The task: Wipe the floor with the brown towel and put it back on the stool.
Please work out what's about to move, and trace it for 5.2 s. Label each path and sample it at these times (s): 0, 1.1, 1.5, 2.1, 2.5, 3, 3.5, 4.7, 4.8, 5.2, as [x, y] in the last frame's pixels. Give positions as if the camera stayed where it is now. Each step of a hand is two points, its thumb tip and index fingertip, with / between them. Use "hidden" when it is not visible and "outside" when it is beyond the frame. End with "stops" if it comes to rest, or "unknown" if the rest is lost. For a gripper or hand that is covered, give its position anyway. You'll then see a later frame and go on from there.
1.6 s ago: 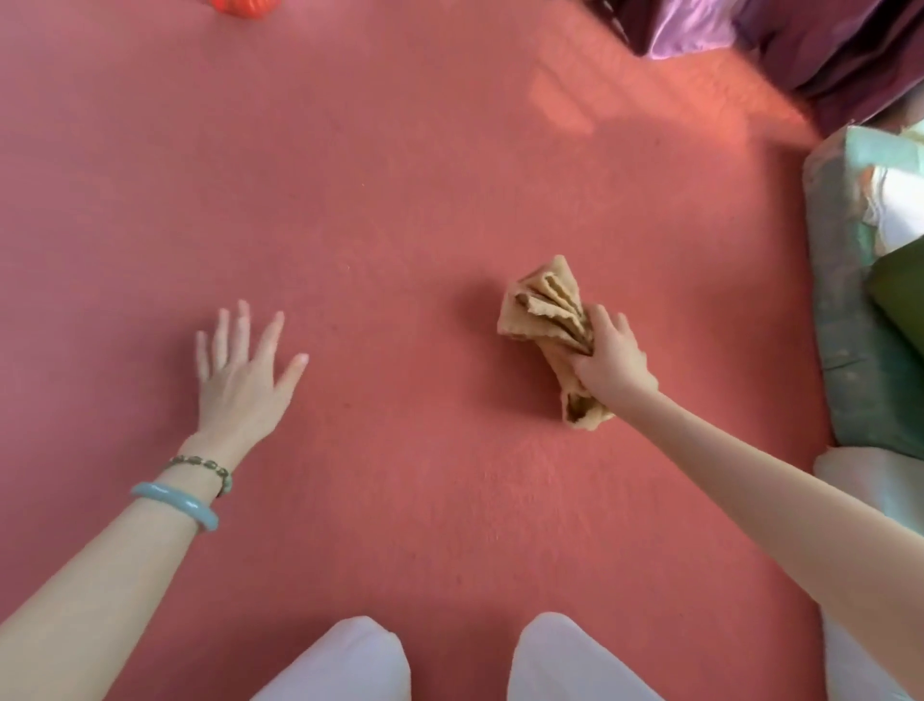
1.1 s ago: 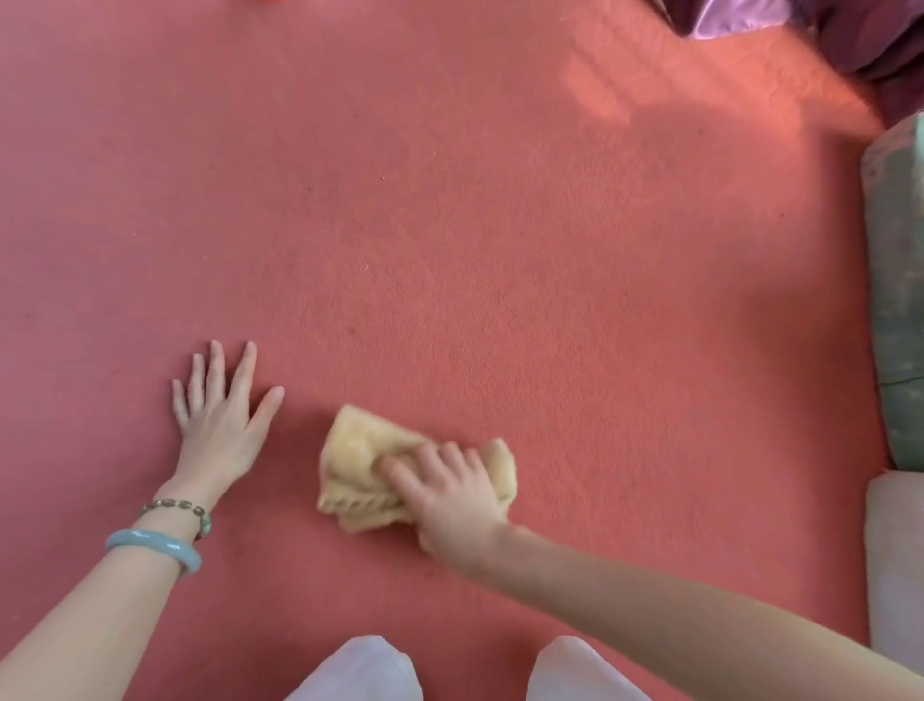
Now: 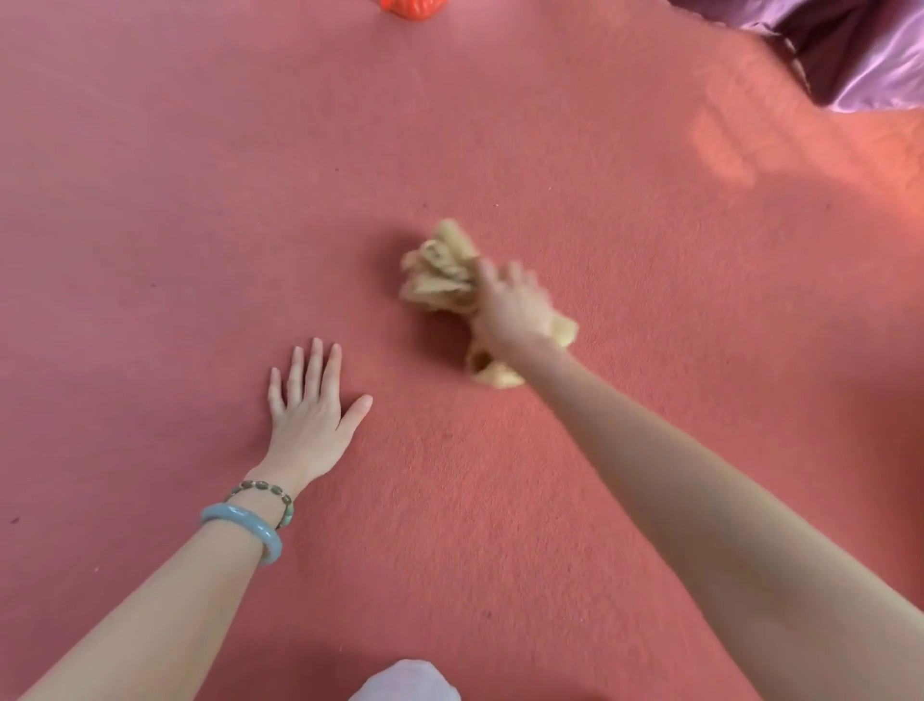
brown towel: [479, 304] [430, 303] [243, 295] [151, 358] [344, 184] [93, 315] [191, 156] [121, 129] stops
left hand: [363, 393]/[331, 344] [177, 431]/[79, 395] [187, 449]/[76, 392] [184, 447]/[78, 397] [163, 443]/[79, 386] [183, 451]/[50, 394] [170, 442]/[42, 390] [162, 427]/[41, 386] [127, 405]/[4, 373] outside
right hand: [487, 299]/[482, 258] [436, 304]/[437, 264] [235, 305]/[232, 267] [155, 377]/[124, 329] [351, 189]/[352, 156] [87, 321]/[69, 294] [189, 152]/[189, 128] [108, 120]/[111, 99] [102, 126]/[98, 100] [110, 135]/[99, 107]

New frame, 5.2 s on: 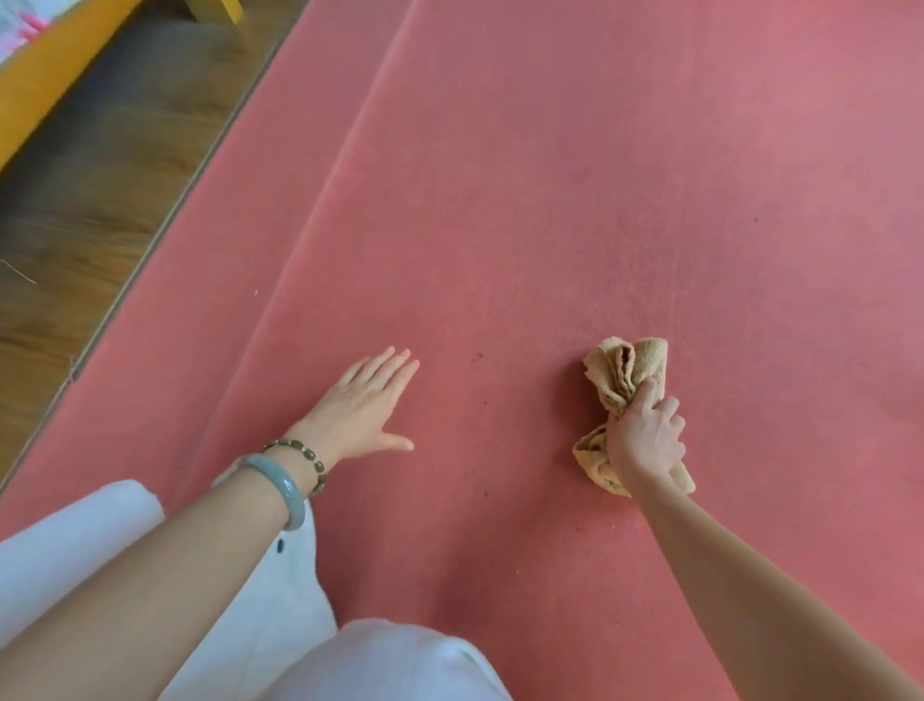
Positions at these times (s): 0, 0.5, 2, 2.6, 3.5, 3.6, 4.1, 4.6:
brown towel: [627, 413] [549, 336] [536, 239] [569, 220] [686, 166] [687, 163] [497, 126] [695, 111]
left hand: [421, 436]/[418, 348] [428, 342]/[434, 258] [407, 301]/[404, 254] [436, 234]/[432, 186] [472, 175]/[456, 155] [481, 176]/[462, 145] [480, 184]/[458, 132] [523, 143]/[501, 99]
right hand: [621, 410]/[647, 387] [542, 327]/[570, 313] [536, 232]/[553, 221] [571, 208]/[592, 199] [692, 156]/[711, 151] [696, 151]/[713, 148] [496, 125]/[498, 112] [705, 97]/[721, 95]

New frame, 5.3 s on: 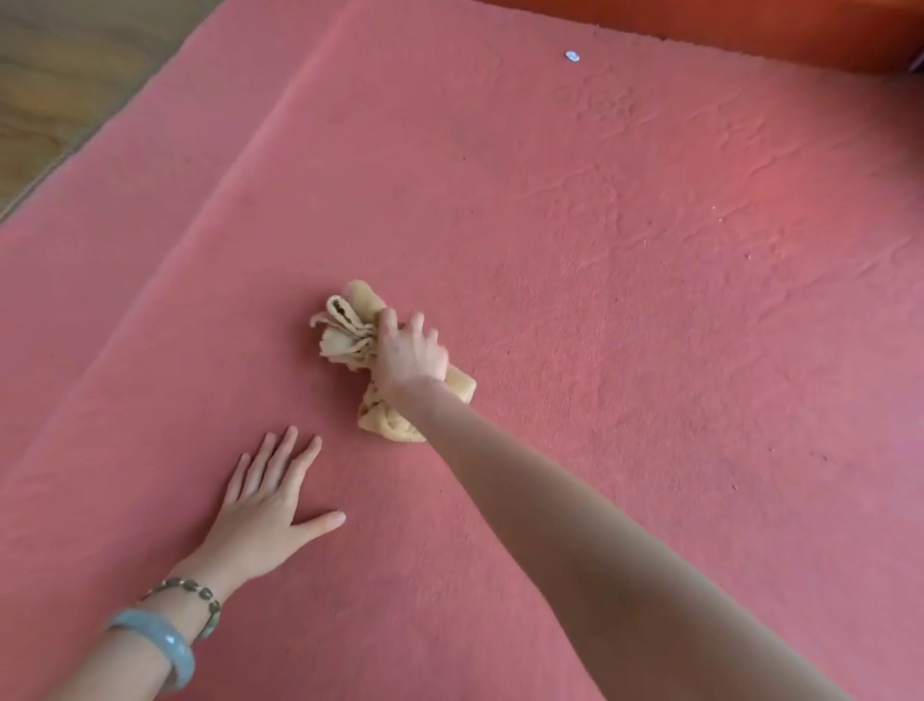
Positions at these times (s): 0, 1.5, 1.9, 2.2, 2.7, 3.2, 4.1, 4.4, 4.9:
brown towel: [383, 361] [386, 244] [628, 269] [602, 232] [390, 149] [658, 195] [626, 170] [589, 182] [489, 190]
left hand: [339, 512]/[312, 428] [332, 269]/[324, 214] [381, 226]/[367, 171] [396, 218]/[385, 180] [392, 233]/[373, 208] [398, 215]/[382, 205] [399, 213]/[383, 198] [398, 222]/[384, 190] [394, 212]/[388, 178]
right hand: [385, 354]/[392, 319] [369, 235]/[381, 217] [625, 256]/[656, 250] [601, 211]/[630, 211] [383, 141]/[394, 121] [662, 179]/[688, 179] [624, 155]/[647, 150] [582, 158]/[604, 153] [485, 179]/[513, 169]

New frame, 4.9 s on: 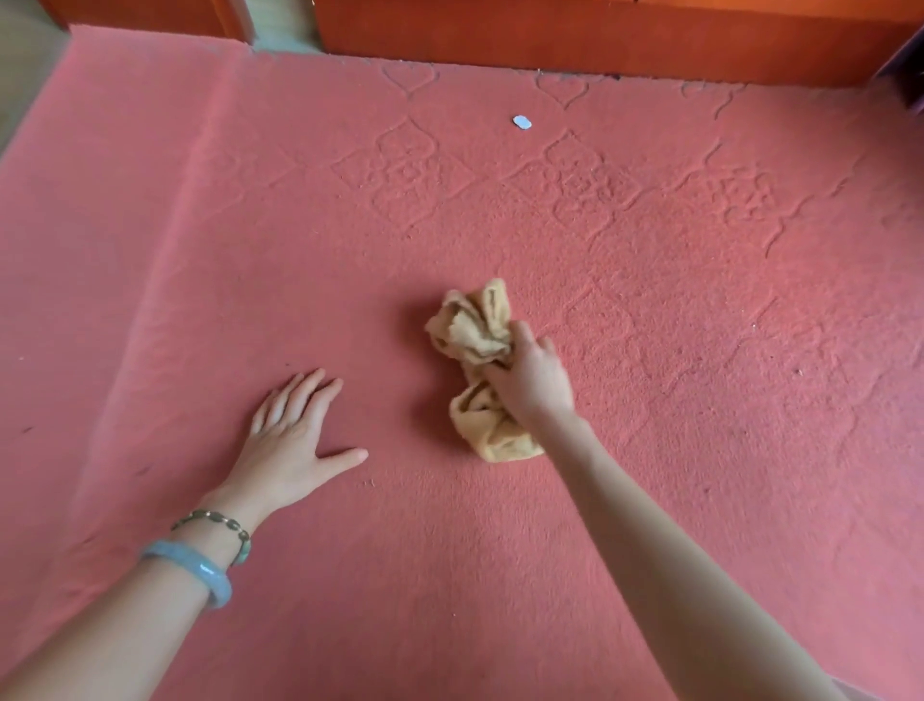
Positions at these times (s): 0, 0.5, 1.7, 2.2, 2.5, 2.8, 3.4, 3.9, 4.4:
brown towel: [484, 370] [570, 279] hidden hidden hidden hidden hidden hidden hidden
left hand: [366, 450]/[340, 374] [438, 271]/[454, 278] unknown
right hand: [476, 363]/[506, 331] [565, 271]/[562, 284] unknown

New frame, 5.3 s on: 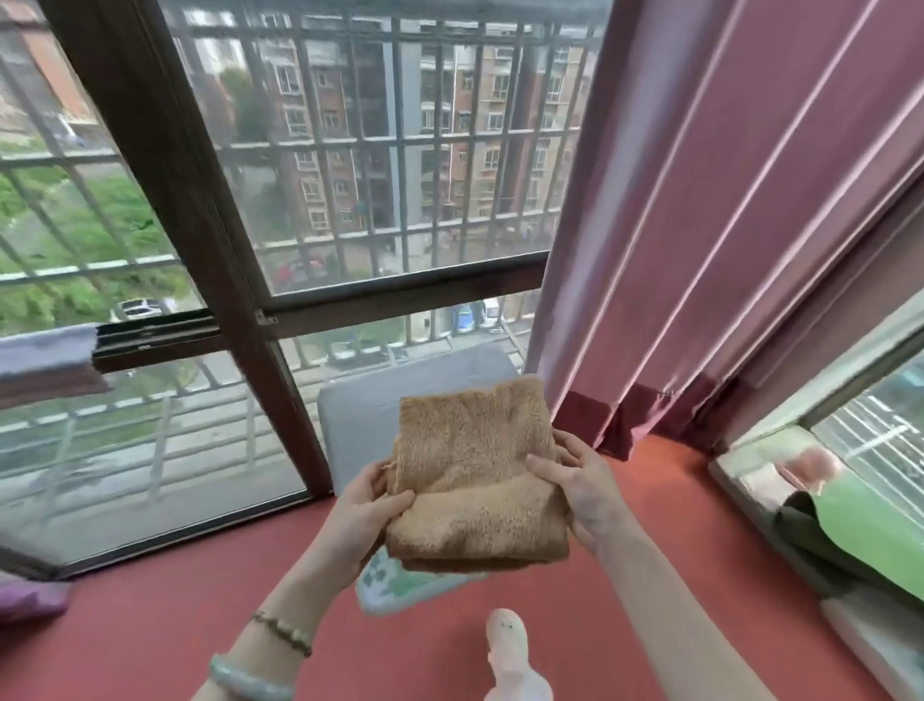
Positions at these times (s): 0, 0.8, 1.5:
brown towel: [476, 474] [453, 399] [454, 435]
left hand: [418, 502]/[414, 464] [423, 421]/[406, 404] [442, 450]/[406, 424]
right hand: [525, 462]/[532, 432] [487, 391]/[478, 374] [477, 450]/[471, 404]

